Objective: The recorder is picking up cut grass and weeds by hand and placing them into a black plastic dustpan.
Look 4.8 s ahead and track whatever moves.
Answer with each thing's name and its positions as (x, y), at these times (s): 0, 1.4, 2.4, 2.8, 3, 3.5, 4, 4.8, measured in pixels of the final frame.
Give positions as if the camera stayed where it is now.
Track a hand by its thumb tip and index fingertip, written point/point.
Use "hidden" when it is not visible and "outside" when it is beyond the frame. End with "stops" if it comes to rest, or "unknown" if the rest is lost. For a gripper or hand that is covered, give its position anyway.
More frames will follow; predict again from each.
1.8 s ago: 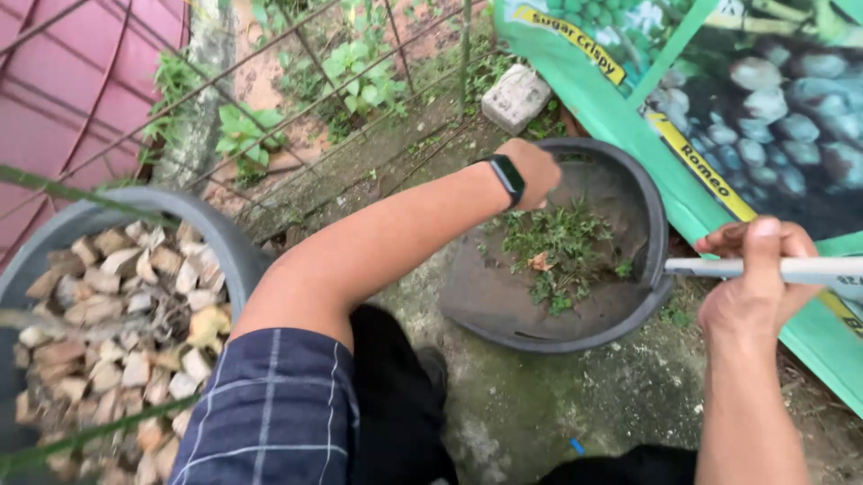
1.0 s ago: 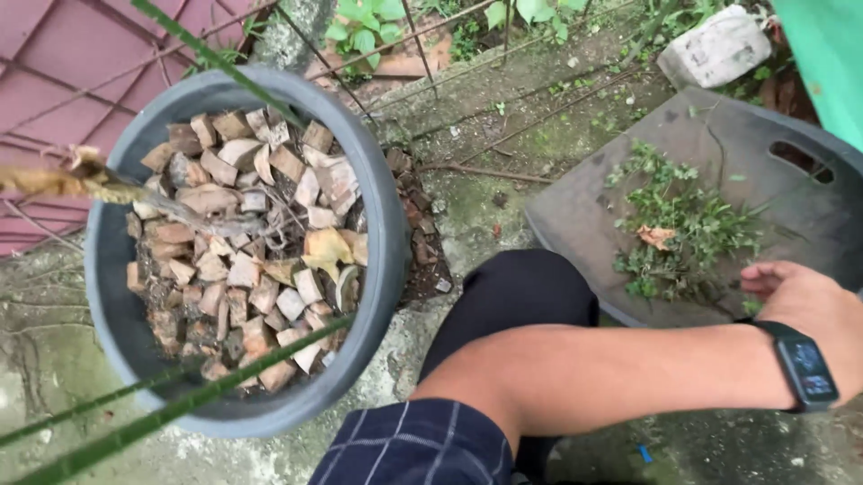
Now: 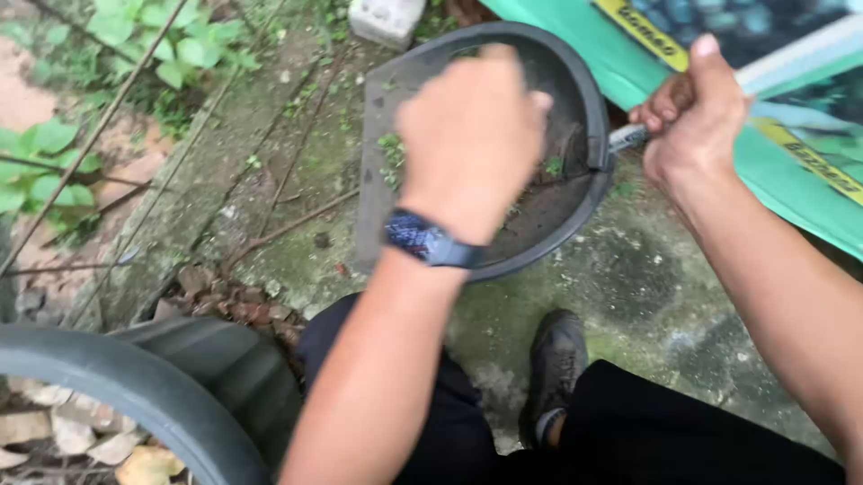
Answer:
black plastic dustpan with long handle: (519, 168) (449, 229) (471, 161) (489, 157) (458, 187) (419, 219) (417, 206) (413, 208)
left hand: (544, 102)/(510, 99) (376, 135)/(353, 108) (369, 128)/(340, 138) outside/(250, 24) outside/(194, 17) outside/(150, 31) outside/(101, 22) (107, 18)/(80, 39)
right hand: (722, 39)/(698, 89) (643, 157)/(641, 145) (636, 189)/(664, 184) (600, 191)/(626, 184) (612, 195)/(641, 196) (519, 186)/(533, 198) (557, 173)/(611, 180) (585, 176)/(602, 172)

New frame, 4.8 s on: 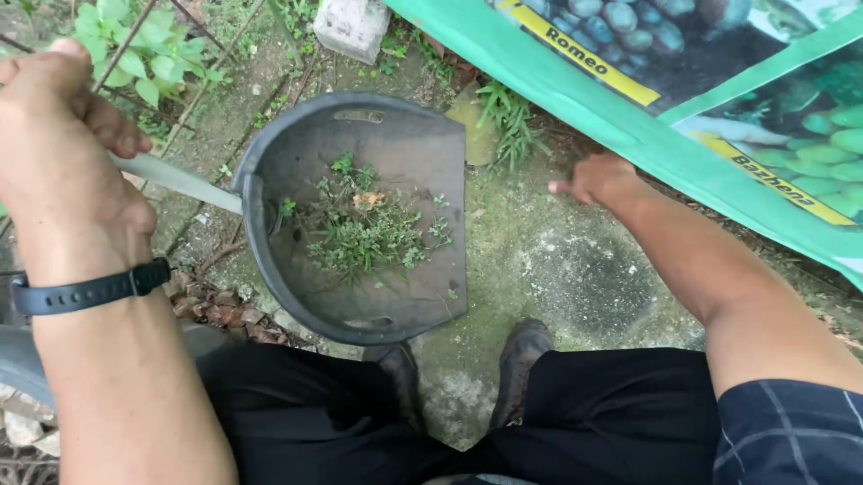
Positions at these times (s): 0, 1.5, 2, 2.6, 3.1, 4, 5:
black plastic dustpan with long handle: (353, 218) (331, 234) (312, 243) (258, 226) (295, 215) (294, 217) (270, 211)
flat mossy stone: (475, 128) (475, 128) (475, 128) (475, 128) (475, 128) (475, 128) (450, 132)
tuft of grassy weeds: (510, 121) (502, 136) (511, 133) (511, 133) (502, 110) (520, 144) hidden
left hand: (70, 66)/(48, 83) (105, 35)/(109, 91) outside/(42, 52) outside outside (4, 5)/(23, 67) outside
right hand: (549, 187)/(570, 182) (503, 126)/(509, 131) (361, 251)/(345, 201) (535, 201)/(554, 180) (479, 165)/(515, 75) (516, 150)/(522, 151) (445, 169)/(478, 103)

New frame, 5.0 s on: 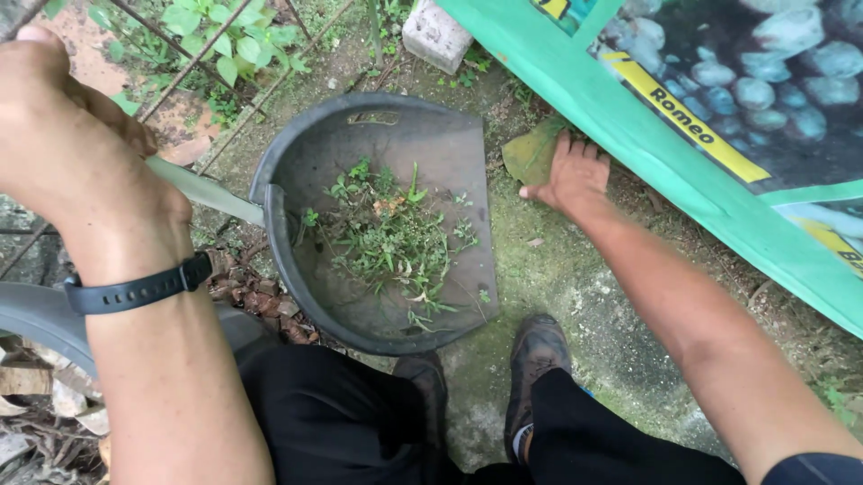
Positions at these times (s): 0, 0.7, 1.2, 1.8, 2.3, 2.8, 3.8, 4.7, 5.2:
flat mossy stone: (534, 155) (589, 204) (650, 291) stops
green banner with grape pictures: (715, 108) (715, 108) (715, 108) (715, 108) (816, 81) (827, 73) (753, 68) stops
small leafy weed sprig: hidden hidden hidden hidden (590, 123) (590, 123) (577, 121) (546, 122) hidden
left hand: (34, 54)/(72, 100) (104, 109)/(140, 136) unknown
right hand: (523, 191)/(570, 129) (624, 195)/(580, 206) (735, 266)/(699, 288) (598, 224)/(621, 236) (630, 98)/(614, 102) (629, 95)/(624, 76) (591, 131)/(600, 127) (556, 135)/(548, 129) (528, 172)/(515, 144)

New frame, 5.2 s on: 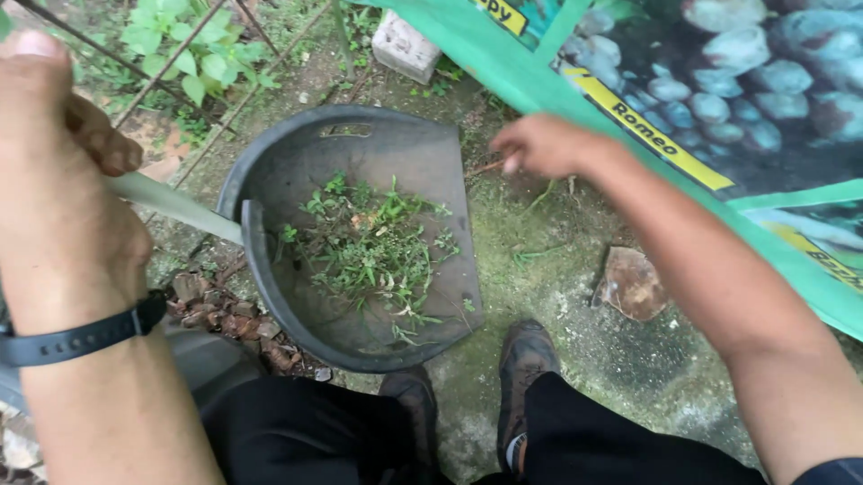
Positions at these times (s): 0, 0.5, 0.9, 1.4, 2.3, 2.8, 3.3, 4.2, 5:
black plastic dustpan with long handle: (355, 238) (350, 241) (357, 241) (338, 211) (293, 265) (307, 238) (341, 199) (347, 165) (379, 214)
left hand: (54, 73)/(61, 122) (48, 145)/(82, 181) outside/(32, 171) outside (21, 33)/outside (64, 57)/outside (34, 44)/(91, 114) (18, 63)/(90, 154) outside/(81, 113)
right hand: (505, 175)/(490, 149) (567, 179)/(571, 156) (541, 160)/(539, 161) (450, 223)/(443, 193) (468, 254)/(454, 217) (519, 168)/(510, 162) (523, 124)/(524, 108) (499, 111)/(494, 112) (496, 121)/(500, 103)

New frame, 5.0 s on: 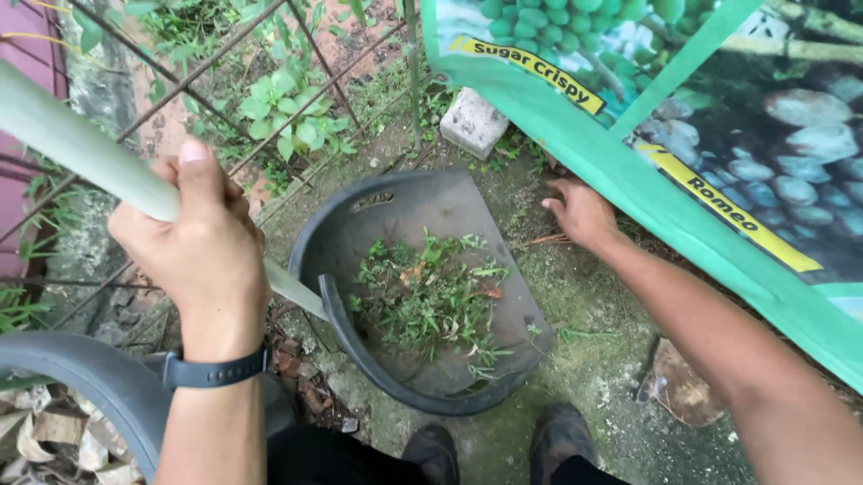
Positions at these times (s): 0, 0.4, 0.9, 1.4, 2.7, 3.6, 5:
black plastic dustpan with long handle: (425, 290) (431, 259) (433, 249) (419, 250) (364, 307) (386, 276) (405, 285)
left hand: (180, 144)/(220, 195) (179, 138)/(197, 182) (178, 141)/(206, 189) (176, 136)/(192, 174) (125, 169)/(170, 203) (150, 167)/(177, 198) (124, 183)/(156, 220)
right hand: (541, 202)/(547, 185) (533, 173)/(536, 133) (523, 152)/(513, 148) (509, 141)/(505, 138) (528, 195)/(538, 170) (523, 147)/(525, 150) (533, 196)/(530, 198)

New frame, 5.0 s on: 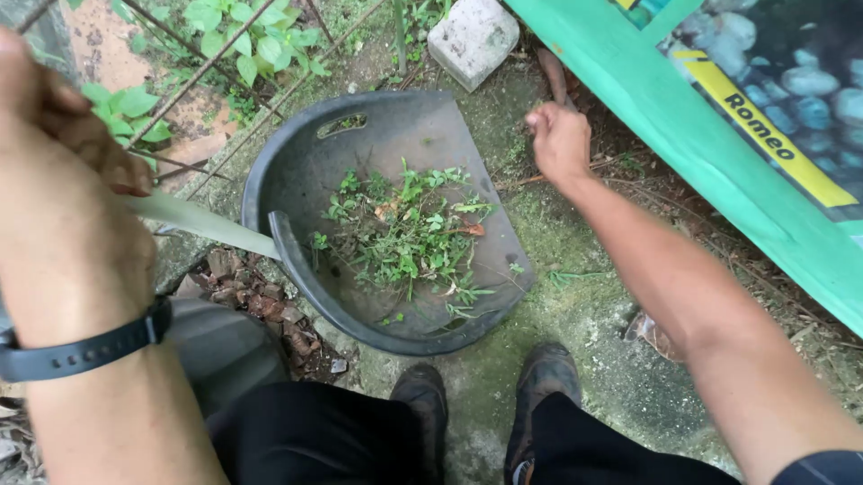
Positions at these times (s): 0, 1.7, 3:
black plastic dustpan with long handle: (391, 222) (366, 224) (365, 226)
left hand: (6, 83)/(66, 137) (98, 144)/(125, 179) (98, 161)/(115, 189)
right hand: (534, 124)/(530, 126) (490, 213)/(492, 186) (567, 230)/(560, 234)

